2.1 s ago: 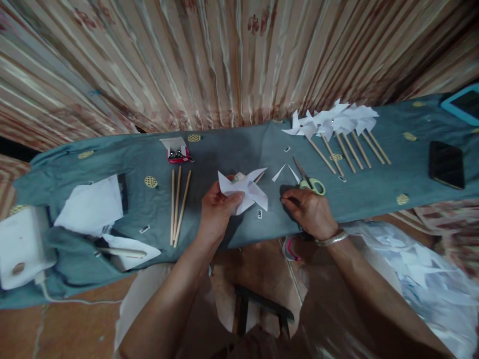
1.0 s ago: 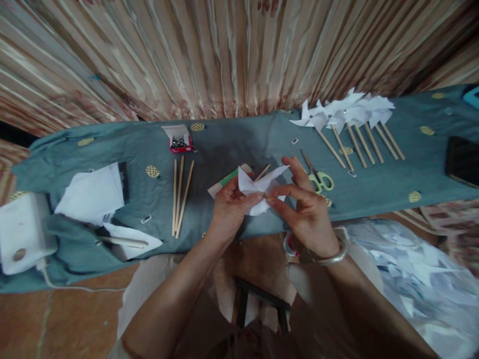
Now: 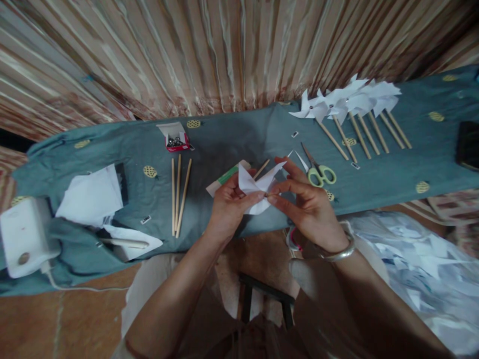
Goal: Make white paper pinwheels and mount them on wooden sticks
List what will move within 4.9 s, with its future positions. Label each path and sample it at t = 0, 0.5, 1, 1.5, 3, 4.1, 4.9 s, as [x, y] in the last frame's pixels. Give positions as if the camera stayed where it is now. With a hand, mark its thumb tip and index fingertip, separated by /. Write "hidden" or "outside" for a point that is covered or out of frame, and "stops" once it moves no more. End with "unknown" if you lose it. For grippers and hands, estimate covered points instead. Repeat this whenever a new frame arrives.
white paper pinwheel: [263, 190] [264, 192] [265, 191] [266, 192] [265, 189] [260, 188] [250, 190]
left hand: [267, 193]/[257, 174] [271, 196]/[259, 176] [273, 197]/[260, 176] [274, 198]/[261, 176] [270, 194]/[254, 174] [265, 192]/[251, 171] [257, 190]/[243, 170]
right hand: [268, 197]/[270, 201] [268, 198]/[270, 200] [268, 197]/[273, 199] [271, 198]/[275, 174] [267, 194]/[269, 177] [262, 193]/[264, 178] [252, 192]/[253, 179]

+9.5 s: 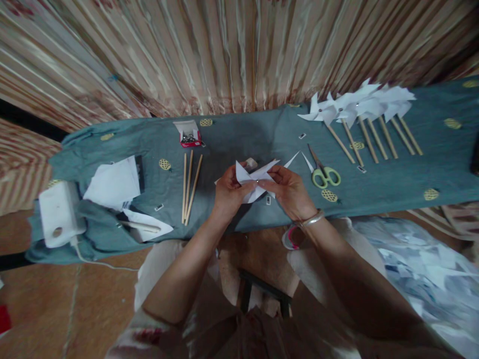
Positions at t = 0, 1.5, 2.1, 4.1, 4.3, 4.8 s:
white paper pinwheel: [257, 179] [258, 182] [262, 183] [311, 209] [316, 210] [320, 211]
left hand: [258, 184]/[248, 166] [262, 186]/[251, 165] [266, 187]/[256, 168] [287, 214]/[289, 221] [289, 216]/[283, 234] [289, 216]/[285, 230]

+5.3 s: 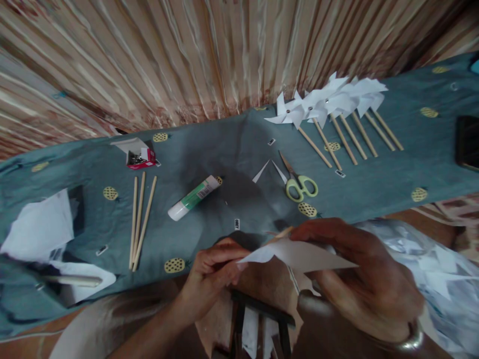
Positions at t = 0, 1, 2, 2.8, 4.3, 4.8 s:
white paper pinwheel: [286, 253] [268, 224] [237, 251] [237, 249] [239, 245] [237, 244]
wooden stick: [278, 236] [244, 270] [231, 324] [237, 316] [234, 318] [222, 320]
small metal thumbtack: hidden [269, 224] [237, 251] [237, 249] [239, 245] [237, 244]
left hand: [250, 261]/[250, 276] [253, 268]/[256, 257] [239, 316]/[242, 291] [243, 306]/[245, 286] [239, 309]/[245, 287] [228, 301]/[235, 284]
right hand: [315, 249]/[302, 234] [272, 233]/[278, 209] [235, 251]/[240, 234] [238, 251]/[242, 234] [241, 245]/[243, 231] [240, 244]/[241, 230]

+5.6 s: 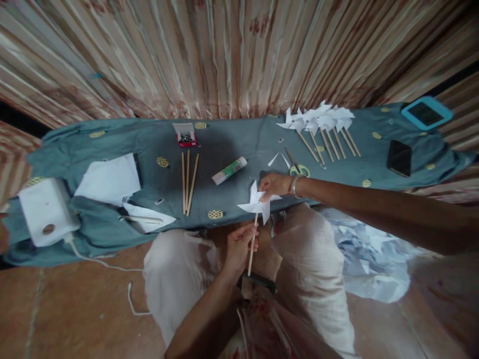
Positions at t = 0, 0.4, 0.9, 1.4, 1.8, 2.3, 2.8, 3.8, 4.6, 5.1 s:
white paper pinwheel: [259, 202] [258, 203] [258, 204] [258, 203] [258, 202] [258, 202] [259, 202] [258, 198] [269, 158] [266, 153]
wooden stick: [253, 241] [254, 241] [260, 243] [260, 243] [261, 242] [260, 243] [261, 243] [264, 243] [265, 202] [258, 190]
small metal thumbtack: [259, 201] [258, 202] [259, 203] [258, 202] [258, 202] [258, 202] [259, 202] hidden [270, 157] [267, 152]
left hand: [259, 226]/[259, 225] [259, 226]/[260, 227] [263, 227]/[263, 229] [264, 227]/[264, 227] [264, 227]/[264, 227] [265, 227]/[264, 226] [265, 227]/[264, 226] [269, 226]/[266, 223] [274, 183]/[271, 187] [268, 174]/[264, 178]
right hand: [258, 204]/[260, 196] [258, 204]/[260, 195] [259, 203]/[260, 195] [258, 203]/[260, 195] [259, 203]/[260, 196] [257, 206]/[261, 195] [257, 206]/[260, 194] [260, 199]/[264, 191] [286, 147]/[278, 156] [281, 137]/[280, 143]

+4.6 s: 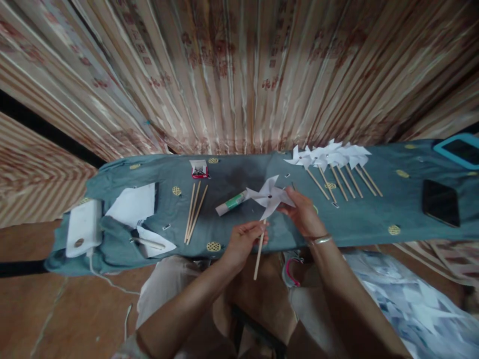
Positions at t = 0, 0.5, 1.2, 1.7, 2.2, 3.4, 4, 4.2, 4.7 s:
white paper pinwheel: [269, 196] [269, 190] [265, 186] stops
wooden stick: [261, 242] [258, 227] [256, 222] stops
small metal thumbtack: [269, 196] [270, 190] [265, 185] stops
left hand: [270, 225]/[271, 226] [268, 212]/[266, 214] [264, 207]/[263, 211] stops
right hand: [286, 188]/[281, 194] [283, 176]/[285, 180] [274, 185]/[278, 182] [271, 188]/[274, 185] [267, 193]/[270, 189] [276, 184]/[279, 187] [273, 186]/[276, 189] [271, 188]/[275, 190] [271, 190]/[275, 189]

